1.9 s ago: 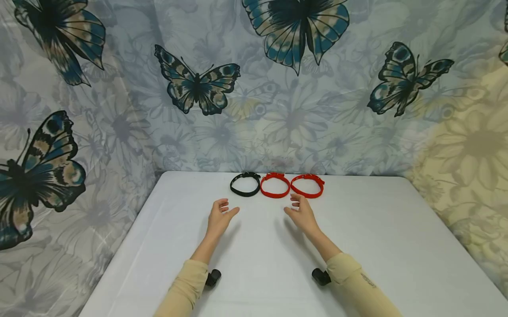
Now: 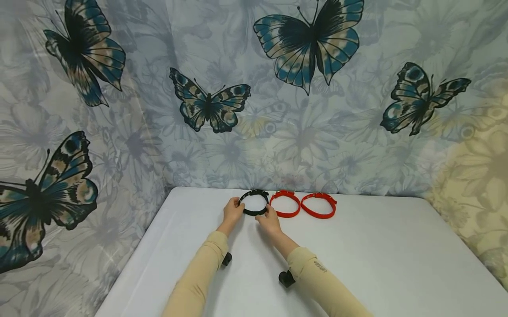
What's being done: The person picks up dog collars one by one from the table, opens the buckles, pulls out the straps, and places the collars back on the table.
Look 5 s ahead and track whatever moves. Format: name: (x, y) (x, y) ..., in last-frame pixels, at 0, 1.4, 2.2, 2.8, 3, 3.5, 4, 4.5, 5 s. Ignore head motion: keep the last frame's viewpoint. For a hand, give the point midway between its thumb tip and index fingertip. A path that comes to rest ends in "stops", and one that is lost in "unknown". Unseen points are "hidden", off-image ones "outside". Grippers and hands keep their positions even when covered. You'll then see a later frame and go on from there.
black dog collar: (254, 212) (265, 234) (280, 263) (283, 274) stops
left hand: (247, 201) (258, 223) (273, 249) (276, 265) (275, 269) stops
right hand: (269, 211) (287, 225) (303, 250) (308, 267) (308, 268) (306, 272) (307, 274) (310, 272) (311, 270)

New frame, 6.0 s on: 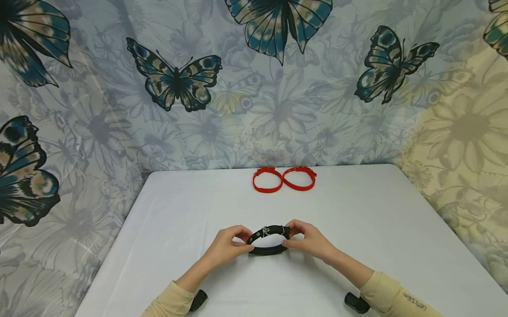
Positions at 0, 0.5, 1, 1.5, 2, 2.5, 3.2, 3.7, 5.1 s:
left hand: (261, 245) (264, 239) (266, 238) (267, 237) (272, 235) (274, 236) (279, 235) stops

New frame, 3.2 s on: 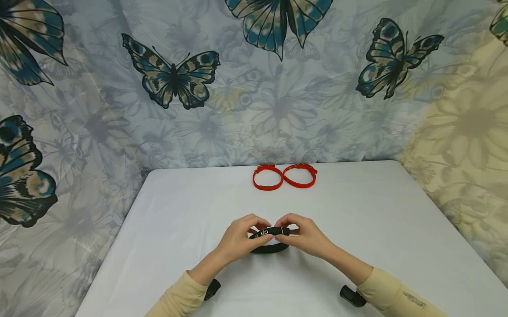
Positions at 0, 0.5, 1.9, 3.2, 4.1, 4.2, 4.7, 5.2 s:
black dog collar: (270, 249) (272, 250) (272, 249) (273, 248) (267, 262) (267, 266) (274, 270) (276, 271)
left hand: (279, 234) (283, 236) (281, 234) (280, 231) (270, 215) (270, 215) (274, 218) (275, 218)

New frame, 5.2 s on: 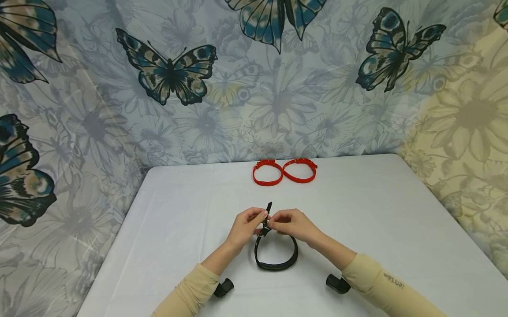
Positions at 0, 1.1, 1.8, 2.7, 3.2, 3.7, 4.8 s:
left hand: (275, 214) (272, 213) (272, 234) stops

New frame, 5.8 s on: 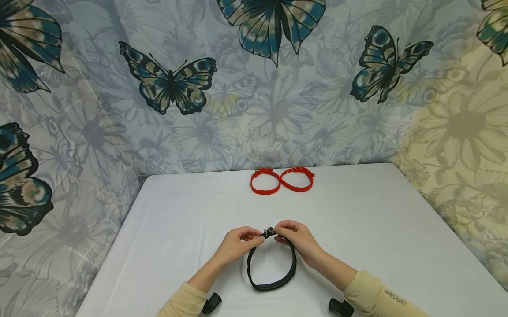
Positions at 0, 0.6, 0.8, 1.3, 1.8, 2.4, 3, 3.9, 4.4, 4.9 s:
black dog collar: (273, 286) (273, 288) (272, 287) (272, 287) (270, 288) (270, 288) (271, 284) (268, 233) (266, 212) (267, 211)
left hand: (271, 239) (270, 238) (269, 237) (268, 236) (267, 237) (268, 238) (262, 233) (234, 208) (226, 205) (221, 212)
right hand: (281, 231) (281, 232) (282, 231) (283, 232) (278, 235) (277, 236) (286, 229) (307, 206) (319, 194) (330, 198)

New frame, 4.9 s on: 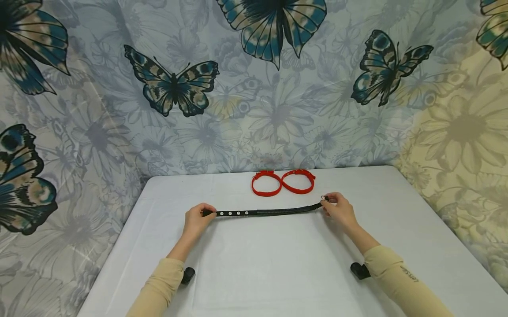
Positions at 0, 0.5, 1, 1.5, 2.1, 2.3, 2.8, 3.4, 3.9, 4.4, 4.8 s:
red dog collar: (267, 194) (267, 194) (267, 194) (267, 194) (267, 194) (267, 194) (267, 194) (267, 195) (264, 196) (266, 197) (267, 207)
left hand: (222, 213) (221, 217) (220, 219) (222, 221) (233, 221) (245, 217) (258, 191) (262, 186) (258, 188) (259, 189) (260, 198)
right hand: (331, 199) (333, 206) (333, 210) (336, 208) (318, 205) (308, 203) (292, 192) (288, 189) (285, 187) (287, 189) (288, 198)

